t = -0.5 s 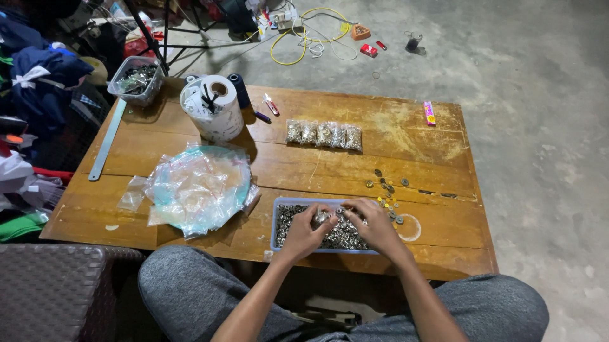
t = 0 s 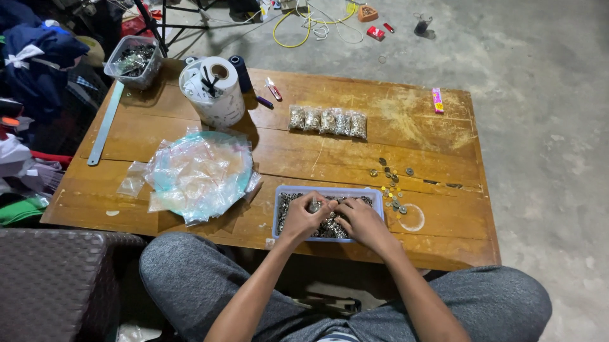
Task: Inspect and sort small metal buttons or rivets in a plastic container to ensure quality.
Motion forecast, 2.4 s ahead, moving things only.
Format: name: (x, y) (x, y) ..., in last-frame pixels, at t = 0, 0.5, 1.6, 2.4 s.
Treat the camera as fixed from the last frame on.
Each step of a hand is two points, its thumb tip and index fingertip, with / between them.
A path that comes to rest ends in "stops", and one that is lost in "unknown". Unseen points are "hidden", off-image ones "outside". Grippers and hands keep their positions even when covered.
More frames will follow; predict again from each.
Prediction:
small clear plastic bag of metal buttons: (317, 206) (325, 203) (323, 203) (333, 205)
left hand: (337, 202)/(327, 209) (337, 206)/(335, 201) (339, 207)/(331, 198) (337, 217)/(334, 201)
right hand: (340, 221)/(336, 213) (342, 210)/(345, 207) (342, 222)/(337, 214) (344, 203)/(341, 195)

